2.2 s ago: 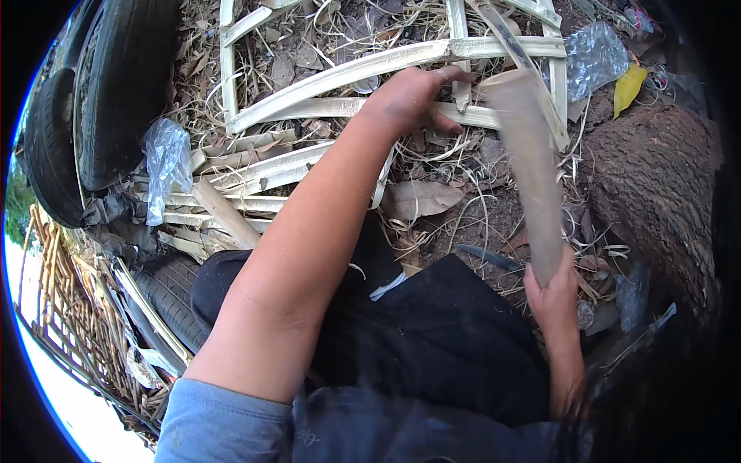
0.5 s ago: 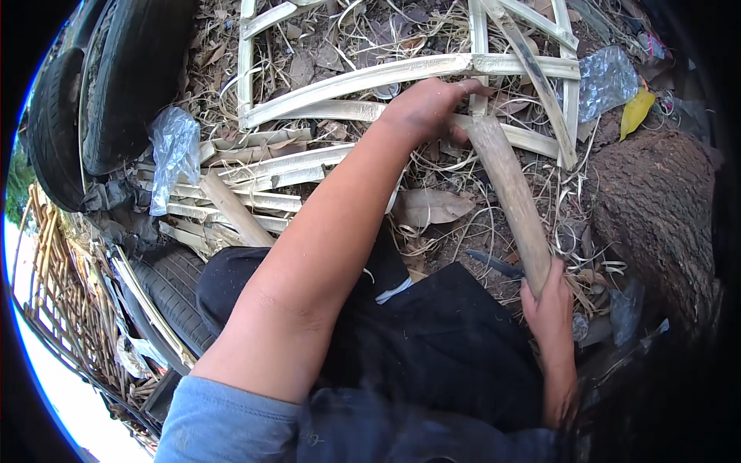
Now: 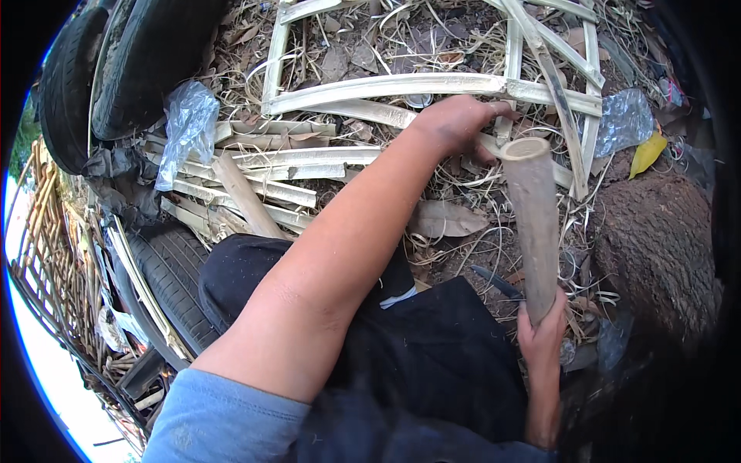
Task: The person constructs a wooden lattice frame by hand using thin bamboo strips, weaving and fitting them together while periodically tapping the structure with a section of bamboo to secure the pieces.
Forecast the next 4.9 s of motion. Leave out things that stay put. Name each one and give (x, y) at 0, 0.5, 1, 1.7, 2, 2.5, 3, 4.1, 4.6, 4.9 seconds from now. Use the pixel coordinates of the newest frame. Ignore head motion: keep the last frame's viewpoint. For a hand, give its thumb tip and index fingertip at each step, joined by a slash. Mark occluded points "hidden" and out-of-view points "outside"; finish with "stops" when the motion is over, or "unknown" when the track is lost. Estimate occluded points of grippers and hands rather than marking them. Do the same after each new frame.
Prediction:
bamboo strip lattice frame: (438, 49) (438, 49) (438, 49) (438, 49) (438, 49) outside outside outside outside (226, 31)
thick bamboo tube mallet: (536, 231) (579, 228) (599, 235) (548, 213) (569, 283) (572, 408) (541, 401) (573, 400) (553, 357) (547, 355)
left hand: (486, 152)/(510, 112) (486, 154)/(508, 110) (488, 160)/(509, 108) (485, 163)/(498, 111) (479, 148)/(500, 95) (452, 125)/(477, 89) (320, 144)/(332, 26) unknown
right hand: (526, 301)/(554, 278) (533, 300)/(560, 279) (534, 306)/(568, 287) (534, 316)/(567, 287) (547, 394)/(586, 373) outside outside (517, 432)/(539, 430) (522, 389)/(536, 386) (543, 426)/(568, 422)

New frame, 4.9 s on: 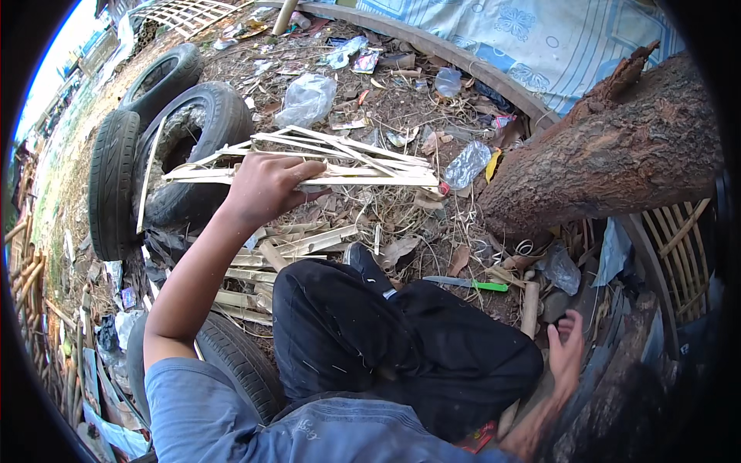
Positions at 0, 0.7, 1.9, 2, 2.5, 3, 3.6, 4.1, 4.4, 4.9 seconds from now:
bamboo strip lattice frame: (318, 160) (335, 200) (344, 196) (345, 196) (340, 201) (339, 195) (336, 188) (317, 149) (328, 166) (336, 182)
left hand: (320, 194)/(319, 170) (300, 257)/(305, 237) (336, 279)/(357, 261) (340, 283)/(359, 267) (348, 288)/(365, 272) (352, 273)/(373, 250) (352, 262)/(376, 238) (352, 198)/(369, 170) (356, 233)/(382, 204) (354, 263)/(380, 235)
right hand: (548, 332)/(563, 314) (400, 271)/(399, 257) (407, 252)/(410, 240) (408, 260)/(409, 249) (416, 263)/(418, 250) (424, 256)/(426, 241) (433, 241)/(432, 224) (431, 165)/(424, 145) (432, 207)/(426, 193) (427, 242)/(422, 231)

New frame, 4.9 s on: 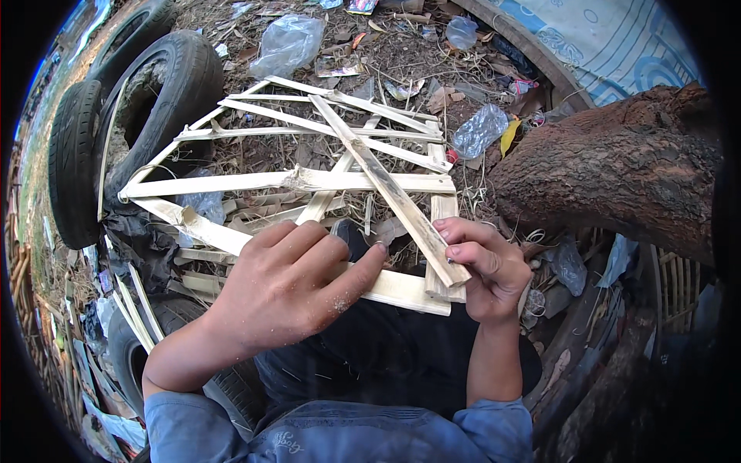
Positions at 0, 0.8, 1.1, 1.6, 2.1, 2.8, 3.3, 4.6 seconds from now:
bamboo strip lattice frame: (315, 162) (306, 199) (306, 210) (295, 214) (273, 212) (291, 210) (294, 218) (325, 216)
left hand: (340, 287)/(380, 254) (344, 318)/(400, 280) (342, 320)/(384, 294) (348, 320)/(387, 297) (352, 336)/(370, 327) (379, 297)/(415, 305) (374, 299)/(411, 306) (376, 354)/(381, 272)
right hand: (445, 264)/(441, 250) (393, 329)/(409, 302) (387, 338)/(404, 318) (390, 309)/(385, 331) (394, 304)/(393, 327) (383, 308)/(381, 332) (390, 306)/(382, 331) (385, 347)/(367, 357)

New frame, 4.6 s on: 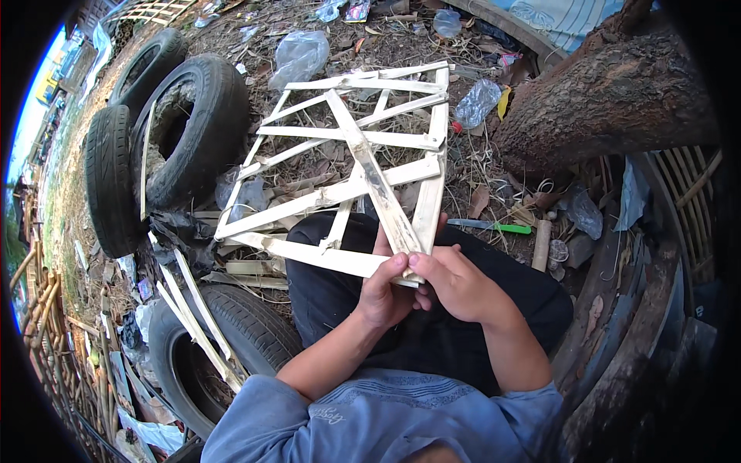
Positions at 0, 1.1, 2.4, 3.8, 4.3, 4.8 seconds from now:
bamboo strip lattice frame: (353, 153) (359, 54) (370, 96) (364, 103) stops
left hand: (405, 255)/(403, 201) (422, 134)/(420, 107) (412, 188)/(396, 186) (414, 177)/(408, 180) (417, 172)/(409, 171) (413, 172)/(406, 175)
right hand: (413, 256)/(400, 278) (429, 141)/(412, 160) (419, 192)/(414, 204) (421, 188)/(418, 197) stops

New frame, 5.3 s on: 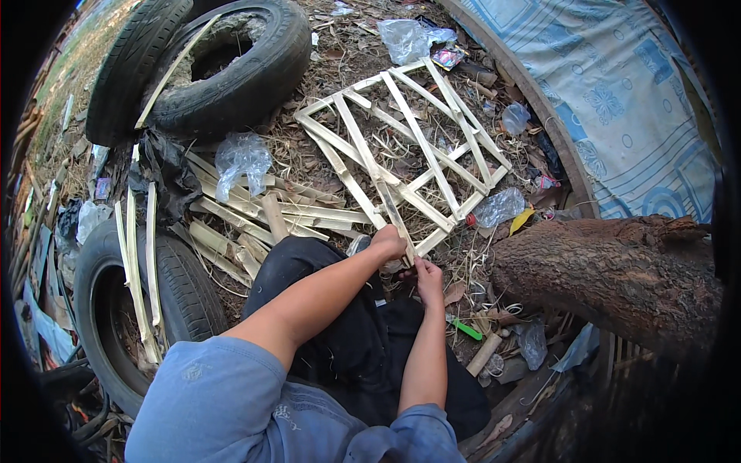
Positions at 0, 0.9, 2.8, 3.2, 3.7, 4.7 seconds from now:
bamboo strip lattice frame: (405, 150) (406, 149) (411, 148) (424, 151) (422, 158) (416, 171)
left hand: (403, 240)/(397, 242) (398, 229)/(386, 237) (423, 236)/(420, 249) (418, 236)/(416, 249) (415, 233)/(404, 238) (411, 243)/(397, 227)
right hand: (416, 255)/(407, 262) (413, 253)/(405, 261) (427, 250)/(414, 254) (419, 250)/(408, 253) (440, 290)/(440, 289) (462, 388)/(469, 383)

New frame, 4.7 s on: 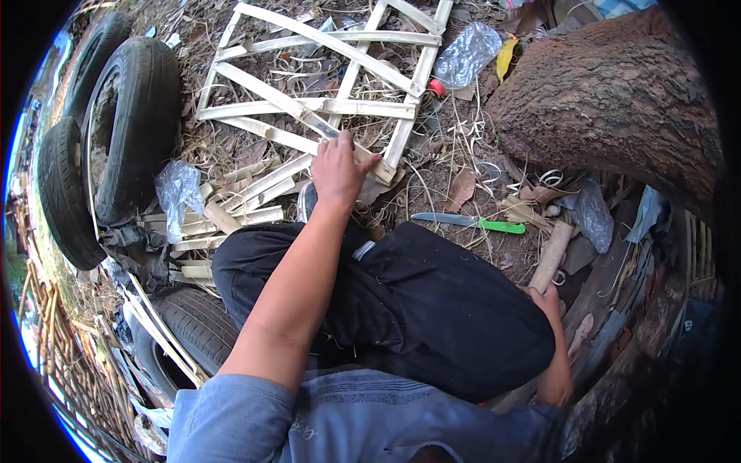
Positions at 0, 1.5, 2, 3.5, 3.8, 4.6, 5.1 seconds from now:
bamboo strip lattice frame: (330, 75) (319, 91) (320, 96) (324, 115) stops
thick bamboo tube mallet: (548, 264) (424, 188) (437, 179) (414, 194) (434, 177) (425, 173) (424, 188)
left hand: (378, 156)/(349, 148) (324, 179)/(361, 157) stops
right hand: (527, 292)/(535, 281) (460, 231)/(464, 200) (463, 232)/(465, 202) (459, 236)/(459, 207) (463, 230)/(466, 196) (462, 232)/(466, 196) (462, 239)/(464, 206)

